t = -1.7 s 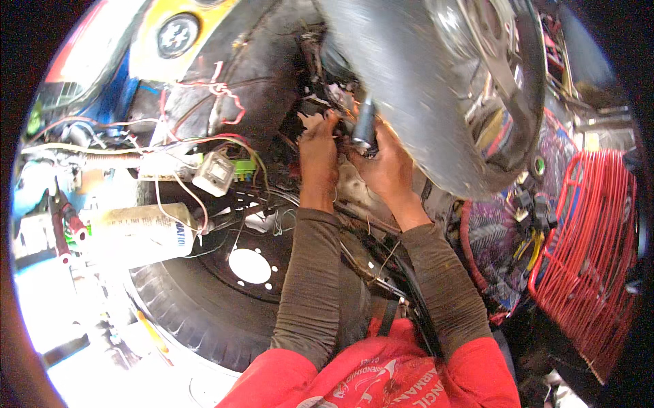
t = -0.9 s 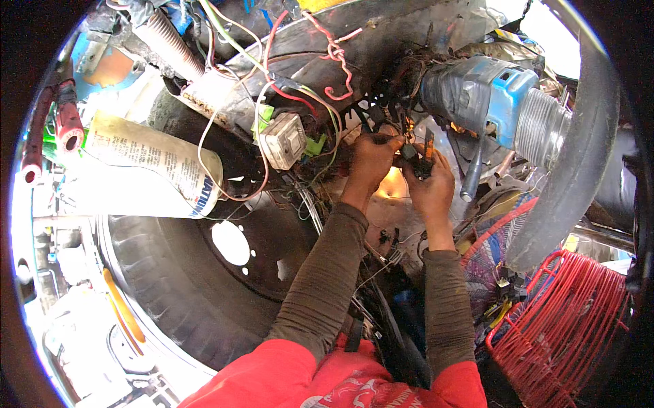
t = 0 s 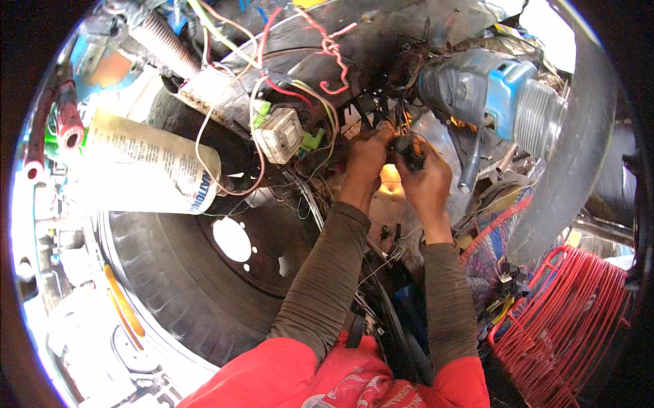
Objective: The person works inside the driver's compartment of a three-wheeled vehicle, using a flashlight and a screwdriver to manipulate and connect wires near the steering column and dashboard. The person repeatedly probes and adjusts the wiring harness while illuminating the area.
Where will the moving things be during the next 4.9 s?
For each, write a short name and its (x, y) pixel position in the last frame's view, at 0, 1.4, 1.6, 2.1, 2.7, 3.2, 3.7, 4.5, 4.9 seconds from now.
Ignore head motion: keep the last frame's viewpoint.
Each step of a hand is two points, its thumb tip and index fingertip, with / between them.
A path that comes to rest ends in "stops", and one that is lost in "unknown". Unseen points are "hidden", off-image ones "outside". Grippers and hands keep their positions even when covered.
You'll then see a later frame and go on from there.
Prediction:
screwdriver-style test light probe: (415, 153) (393, 160) (391, 157) (395, 153) (394, 158) (430, 246) (492, 290) (492, 280) (494, 297)
left hand: (391, 132)/(393, 137) (379, 122)/(380, 119) (379, 124)/(380, 117) (378, 129)/(383, 119) (394, 130)/(389, 134) (392, 128)/(389, 132) (383, 123)/(378, 118) (376, 115)/(379, 118) (368, 109)/(372, 112)
right hand: (398, 154)/(408, 137) (394, 165)/(398, 164) (392, 165)/(395, 168) (394, 160)/(396, 165) (399, 157)/(391, 159) (398, 170)/(400, 170) (460, 266)/(459, 257) (489, 289)/(500, 272) (527, 289)/(532, 279)

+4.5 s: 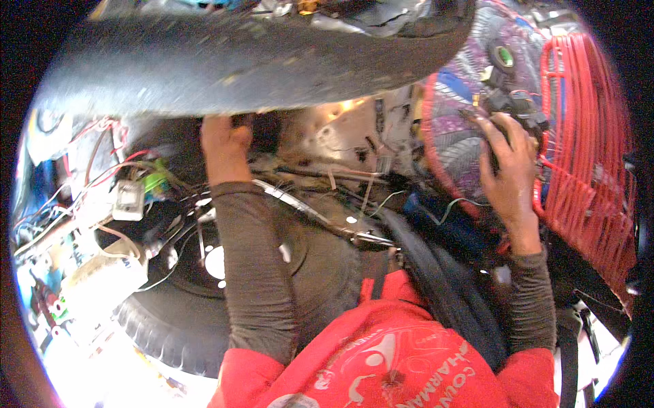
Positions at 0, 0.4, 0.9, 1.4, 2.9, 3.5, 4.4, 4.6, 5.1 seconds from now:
screwdriver-style test light probe: (488, 133) (507, 152) (507, 152) hidden hidden hidden hidden hidden hidden
black cube relay: (497, 101) (497, 101) (493, 100) (491, 114) (491, 119) (284, 91) (261, 72) stops
black fuse block and relay socket with wiring harness: hidden hidden hidden hidden hidden (257, 97) (252, 74) stops
left hand: (219, 88)/(229, 84) (214, 88)/(226, 84) (213, 87)/(226, 83) (214, 77)/(228, 74) (219, 78)/(238, 72) (219, 94)/(235, 76) (227, 80)/(244, 68) (219, 79)/(239, 67) (227, 73)/(244, 69)
right hand: (488, 147)/(484, 117) (541, 118)/(539, 101) (493, 110)/(510, 93) (475, 112)/(500, 106) (485, 138)/(494, 108) (290, 110)/(283, 81) (264, 87)/(259, 59) (260, 86)/(256, 55) (261, 86)/(256, 54)

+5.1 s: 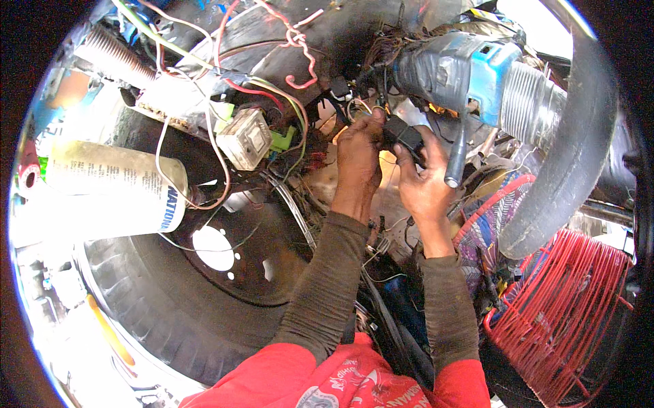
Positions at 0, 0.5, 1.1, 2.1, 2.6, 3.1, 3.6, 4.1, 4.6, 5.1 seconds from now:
black cube relay: (410, 139) (417, 144) hidden (409, 152) (416, 157) (420, 157) (419, 154) (415, 155) (389, 141) (406, 152)
black fuse block and relay socket with wiring harness: (393, 128) (401, 134) hidden (385, 143) (398, 146) (402, 146) (402, 142) (399, 142) (377, 127) (375, 133)
left hand: (381, 113)/(390, 120) (380, 117)/(380, 122) (400, 132)/(394, 121) (376, 136)/(377, 123) (389, 135)/(389, 128) (392, 133)/(390, 128) (391, 128)/(390, 124) (387, 129)/(385, 120) (371, 119)/(372, 120) (348, 111)/(360, 118)
right hand: (398, 149)/(416, 126) (405, 153)/(423, 134) (420, 159)/(431, 142) (395, 158)/(409, 139) (398, 162)/(418, 149) (403, 160)/(417, 142) (397, 152)/(412, 133) (392, 150)/(403, 133) (377, 145)/(386, 120) (397, 156)/(418, 133)

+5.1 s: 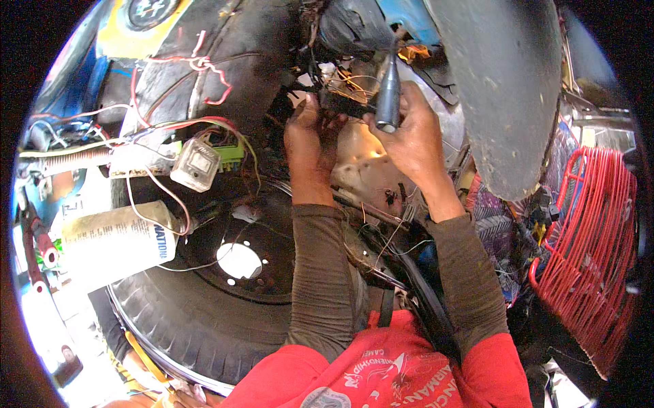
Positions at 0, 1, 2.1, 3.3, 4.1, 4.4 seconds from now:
black cube relay: (376, 112) (348, 103) (364, 98) (358, 95) (369, 96) (376, 100)
black fuse block and relay socket with wiring harness: (343, 105) (334, 100) (349, 99) (344, 98) (354, 96) (358, 97)
left hand: (307, 95)/(324, 96) (316, 96)/(327, 93) (330, 92)/(338, 96) (322, 91)/(331, 90) (335, 90)/(343, 89) (334, 89)/(337, 88)
right hand: (368, 120)/(382, 88) (347, 117)/(351, 87) (358, 113)/(361, 82) (353, 112)/(355, 82) (364, 113)/(364, 84) (374, 115)/(379, 90)

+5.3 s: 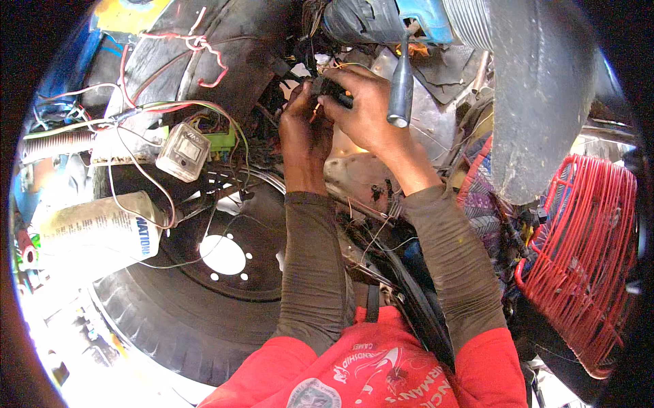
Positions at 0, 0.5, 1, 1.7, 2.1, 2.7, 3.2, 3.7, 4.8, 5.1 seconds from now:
black cube relay: (333, 91) (334, 92) (314, 96) (361, 77) (384, 78) (382, 81) (358, 84) (374, 86) (353, 87) (367, 79)
black fuse block and relay socket with wiring harness: (318, 87) (319, 88) (305, 91) (338, 90) (364, 91) (351, 92) (340, 93) (344, 96) (338, 86) (348, 83)
left hand: (305, 85)/(317, 80) (305, 85)/(315, 82) (300, 89)/(314, 79) (328, 83)/(326, 79) (351, 83)/(350, 77) (365, 93)/(352, 77) (341, 91)/(339, 82) (317, 87)/(321, 79) (322, 88)/(329, 82) (329, 81)/(337, 76)
right hand: (322, 99)/(326, 74) (323, 101)/(328, 76) (312, 101)/(316, 86) (357, 96)/(360, 67) (382, 95)/(378, 67) (385, 97)/(376, 68) (361, 98)/(356, 73) (363, 86)/(374, 70) (349, 103)/(352, 72) (359, 97)/(366, 68)

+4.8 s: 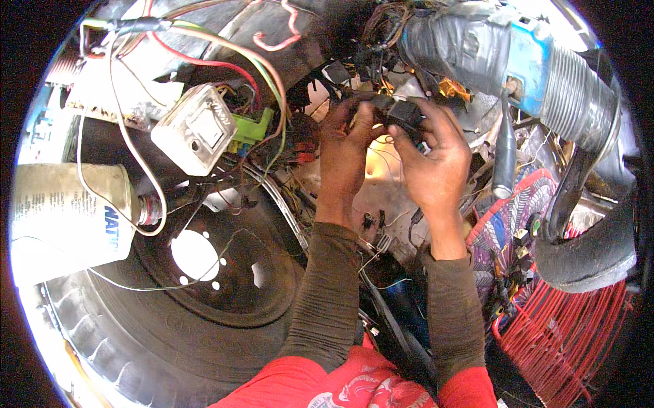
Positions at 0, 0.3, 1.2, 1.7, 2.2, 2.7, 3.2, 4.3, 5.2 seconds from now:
black cube relay: (405, 114) (419, 110) (446, 126) (440, 116) (438, 113) (439, 111) (445, 140) (439, 112) (411, 116)
black fuse block and relay socket with wiring harness: (382, 106) (393, 106) (417, 118) (411, 115) (409, 113) (413, 113) (418, 111) (414, 114) (390, 119)
left hand: (367, 103)/(372, 98) (375, 97)/(382, 95) (407, 103)/(410, 105) (398, 94)/(401, 91) (398, 94)/(403, 86) (400, 94)/(407, 86) (406, 98)/(414, 93) (411, 118)/(412, 106) (406, 118)/(396, 107)
right hand: (394, 129)/(410, 98) (405, 126)/(421, 98) (430, 133)/(443, 106) (425, 128)/(437, 101) (423, 129)/(434, 103) (427, 125)/(440, 99) (446, 120)/(443, 106) (432, 127)/(437, 104) (410, 126)/(415, 99)

